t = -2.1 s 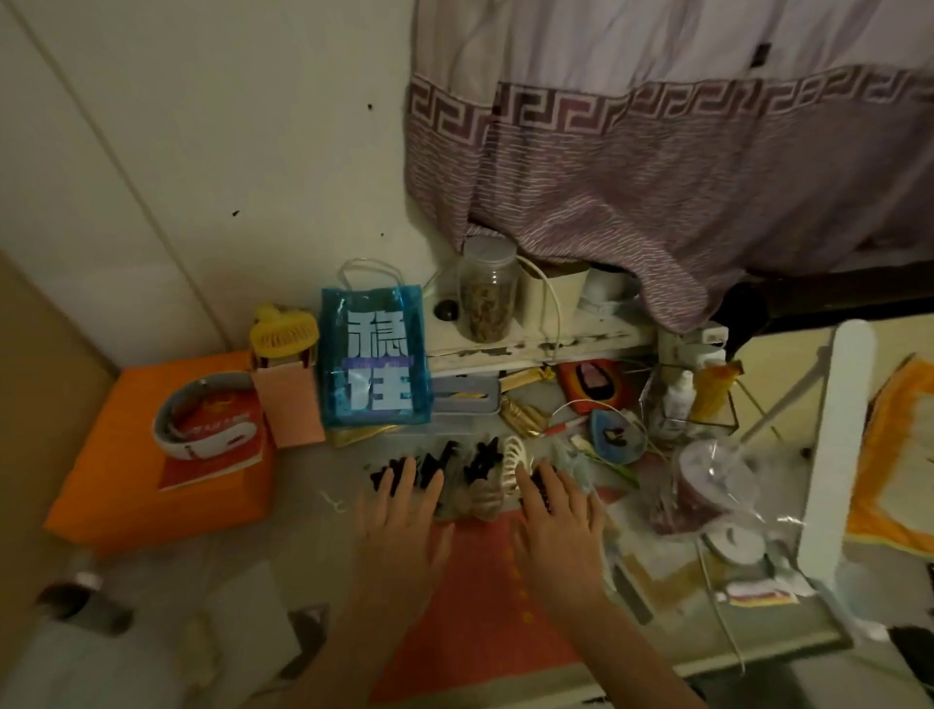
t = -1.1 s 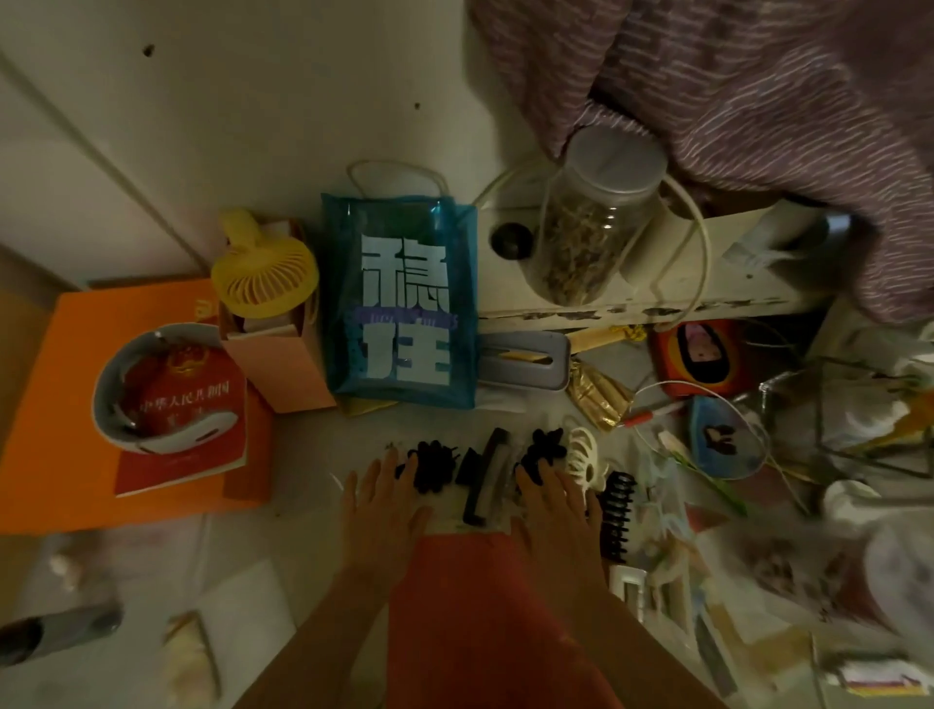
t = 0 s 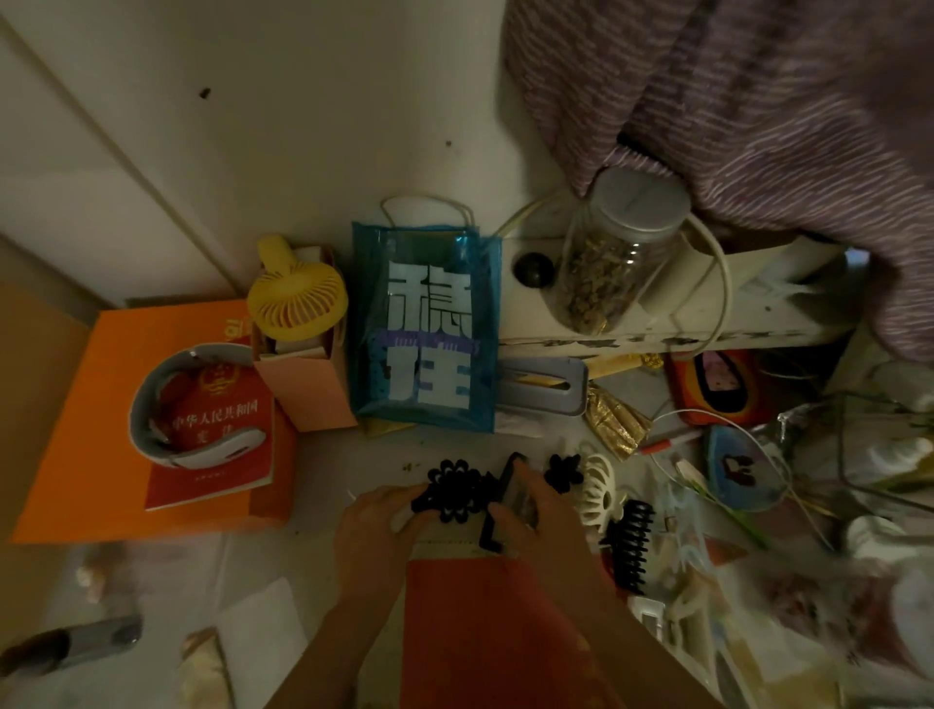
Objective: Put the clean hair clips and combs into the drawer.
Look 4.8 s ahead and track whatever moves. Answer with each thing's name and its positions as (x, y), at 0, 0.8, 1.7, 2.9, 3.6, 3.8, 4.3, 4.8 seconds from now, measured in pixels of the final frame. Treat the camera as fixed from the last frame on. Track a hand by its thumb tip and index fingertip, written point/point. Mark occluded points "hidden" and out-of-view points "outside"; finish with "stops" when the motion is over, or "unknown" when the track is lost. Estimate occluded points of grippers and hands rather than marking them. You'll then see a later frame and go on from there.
black round flower hair clip: (454, 490) (509, 543) (441, 482) (414, 490) (363, 607) (313, 704) outside outside
long black rectangular claw clip: (499, 498) (499, 498) (496, 499) (482, 476) (470, 540) (433, 620) outside outside
left hand: (433, 509)/(431, 491) (504, 567)/(495, 515) (419, 499)/(412, 466) (402, 505)/(392, 476) (352, 644)/(321, 594) outside/(256, 707) outside outside
right hand: (493, 502)/(512, 457) (527, 520)/(526, 505) (496, 473)/(515, 429) (500, 471)/(501, 465) (487, 539)/(491, 543) (449, 611)/(463, 625) outside outside

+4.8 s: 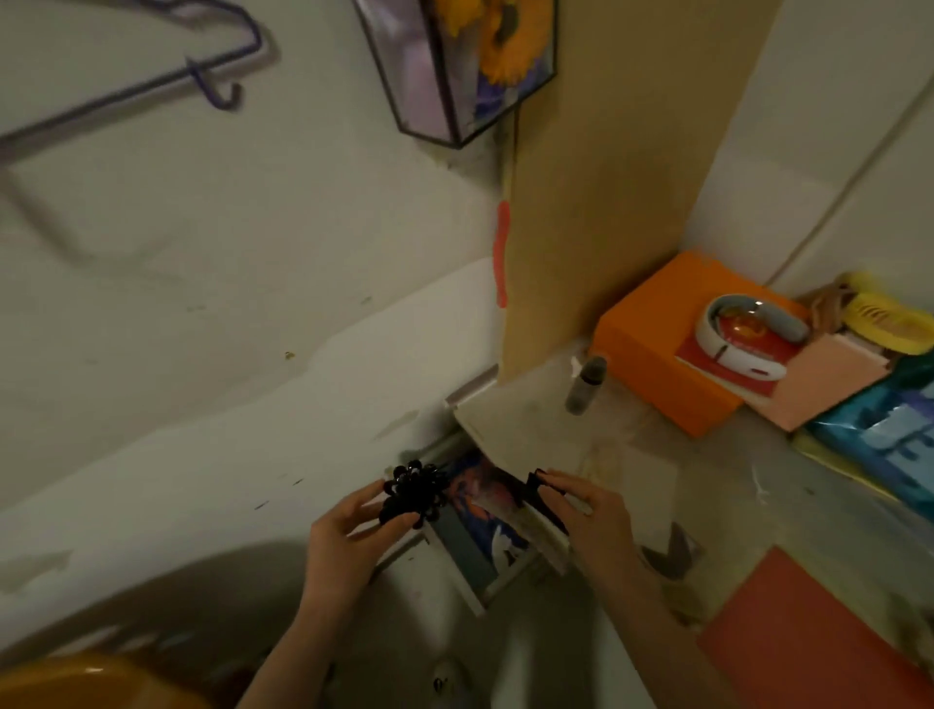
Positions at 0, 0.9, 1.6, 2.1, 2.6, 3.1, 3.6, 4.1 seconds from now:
black round flower hair clip: (414, 491) (381, 506) (379, 503) (390, 501) (416, 489) (448, 498) (453, 499) (439, 506)
long black rectangular claw clip: (530, 494) (456, 484) (456, 496) (453, 490) hidden hidden hidden hidden
left hand: (407, 526)/(391, 484) (381, 515)/(362, 491) (378, 510)/(358, 493) (387, 511)/(371, 490) (413, 502)/(396, 480) (446, 514)/(414, 477) (455, 549)/(408, 495) (457, 553)/(412, 498)
right hand: (542, 489)/(538, 474) (462, 485)/(462, 479) (450, 498)/(452, 491) (444, 494)/(456, 475) (420, 484)/(423, 465) (446, 481)/(449, 470) (445, 486)/(447, 479) (432, 492)/(435, 481)

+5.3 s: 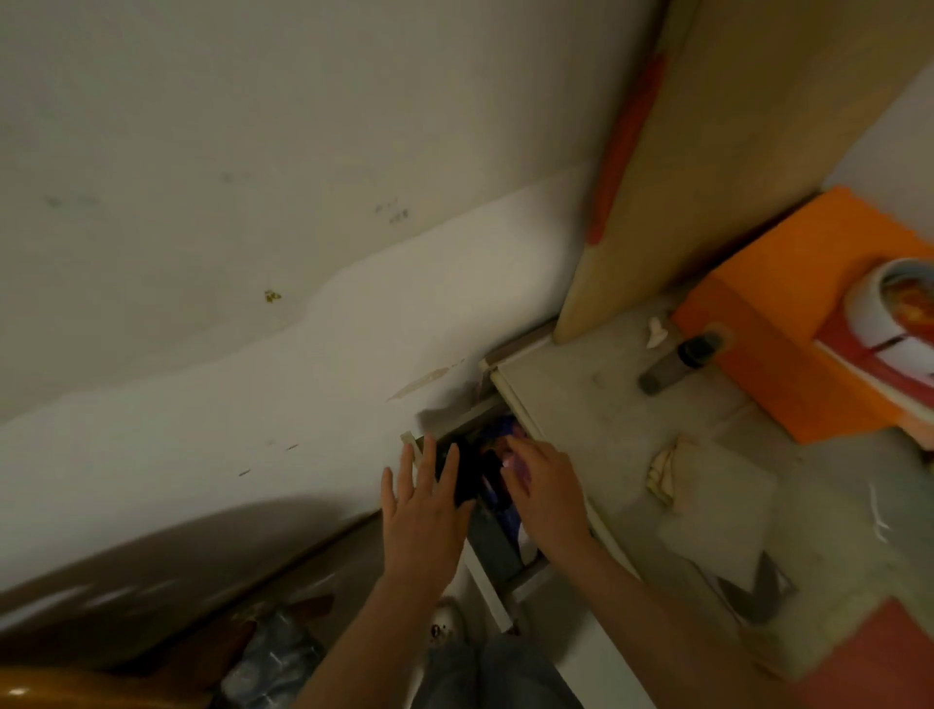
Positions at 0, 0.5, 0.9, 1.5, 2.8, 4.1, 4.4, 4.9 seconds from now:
left hand: (473, 490)/(449, 437) (590, 497)/(591, 426) (758, 604)/(806, 525) outside outside outside outside outside
right hand: (504, 461)/(508, 431) (646, 509)/(669, 452) (895, 641)/outside outside outside outside outside outside

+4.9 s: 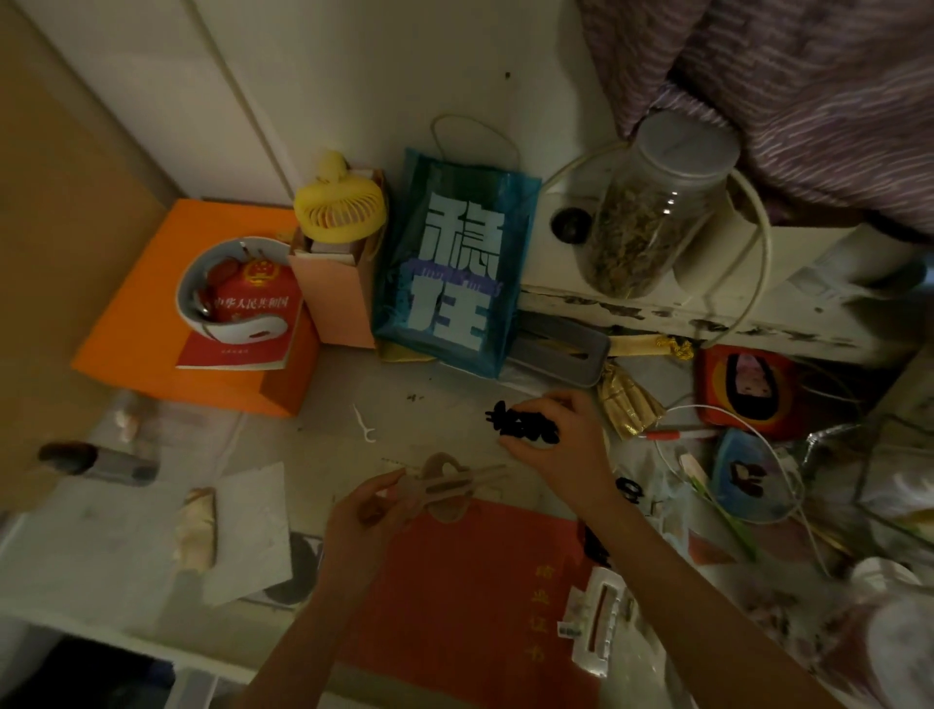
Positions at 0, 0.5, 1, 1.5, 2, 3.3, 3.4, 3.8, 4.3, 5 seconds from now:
small black floral claw clip: (524, 424) (386, 510) outside outside outside (39, 683) stops
beige pronged hair clip: (444, 487) (276, 618) outside outside outside outside outside outside outside outside
left hand: (413, 499)/(409, 473) (265, 624)/(248, 601) outside outside outside outside outside outside outside outside
right hand: (500, 439)/(513, 410) (364, 535)/(370, 505) outside outside outside outside/(4, 675) outside outside outside outside

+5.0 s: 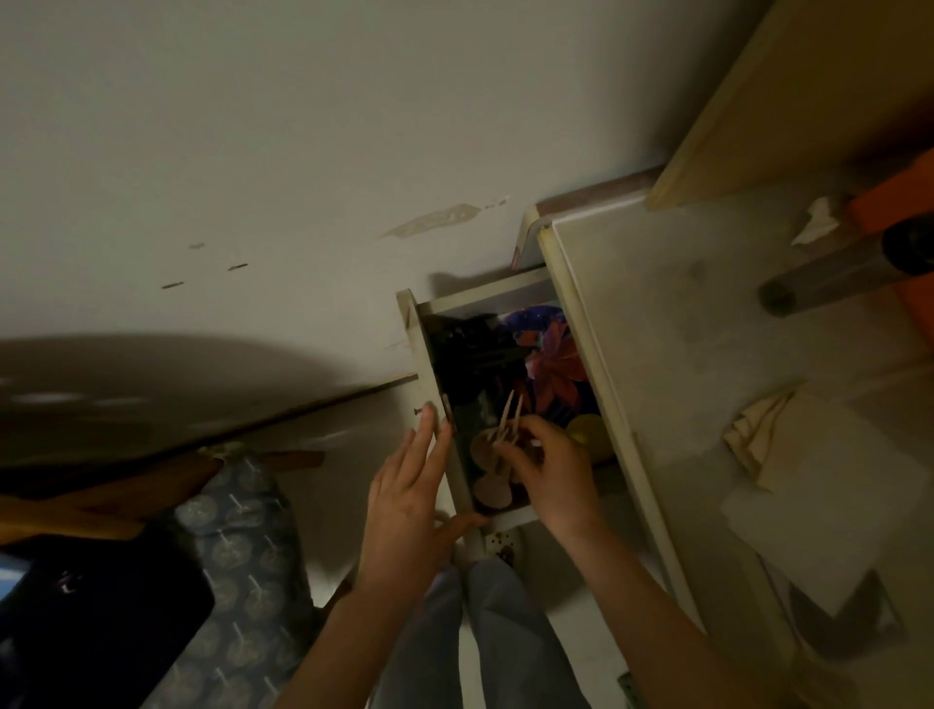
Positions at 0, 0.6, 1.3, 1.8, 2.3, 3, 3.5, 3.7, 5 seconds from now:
left hand: (484, 522)/(445, 422) (484, 520)/(446, 420) (475, 504)/(464, 421) (723, 600)/(787, 485) outside outside outside outside outside
right hand: (496, 440)/(497, 433) (484, 452)/(501, 403) (536, 445)/(557, 384) (854, 682)/(919, 585) outside outside outside outside outside

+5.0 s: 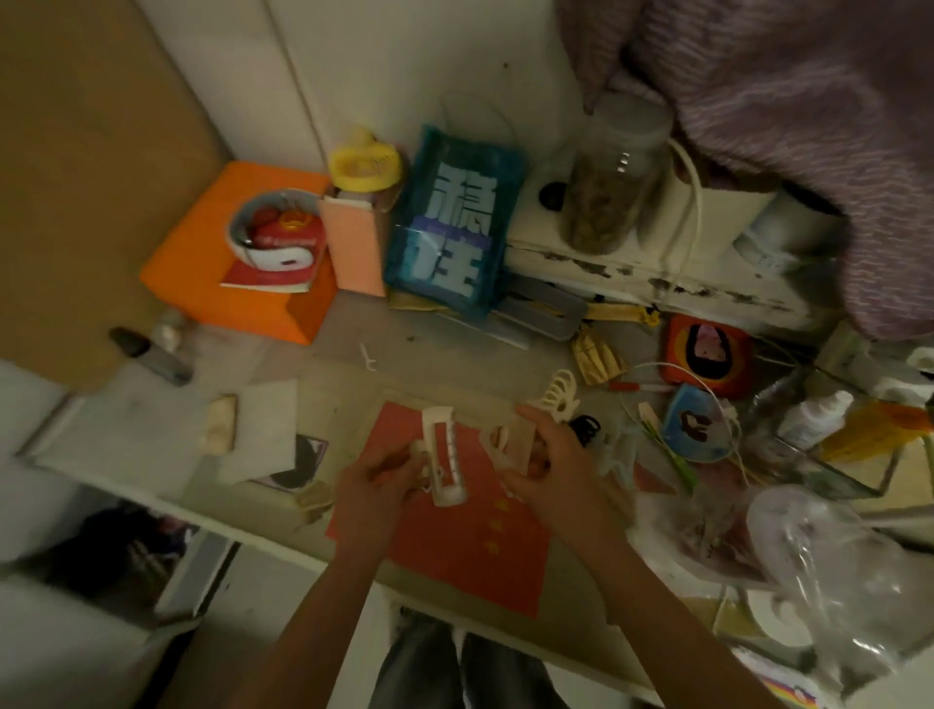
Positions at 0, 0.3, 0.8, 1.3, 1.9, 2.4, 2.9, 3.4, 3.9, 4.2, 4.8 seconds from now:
beige triangular claw clip: (509, 446) (367, 430) (63, 504) outside (100, 577) (119, 578) (104, 578) (18, 587) stops
white rectangular claw clip: (444, 456) (300, 456) outside outside (30, 675) (69, 666) (75, 656) (58, 616) (65, 587) (89, 568) (173, 513)
left hand: (420, 455)/(414, 442) (269, 468)/(253, 448) outside outside outside (26, 703)/(0, 696) (32, 691)/(14, 684) (3, 650)/(5, 639) (15, 619)/(2, 609) (46, 603)/(17, 595) (129, 610)/(63, 590)
right hand: (497, 466)/(513, 405) (350, 453)/(361, 387) (52, 549)/(56, 465) outside (110, 595)/(86, 559) (141, 596)/(97, 569) (121, 598)/(90, 555) (41, 641)/(21, 574) (66, 624)/(20, 577) (80, 595)/(68, 554) (158, 540)/(159, 500)

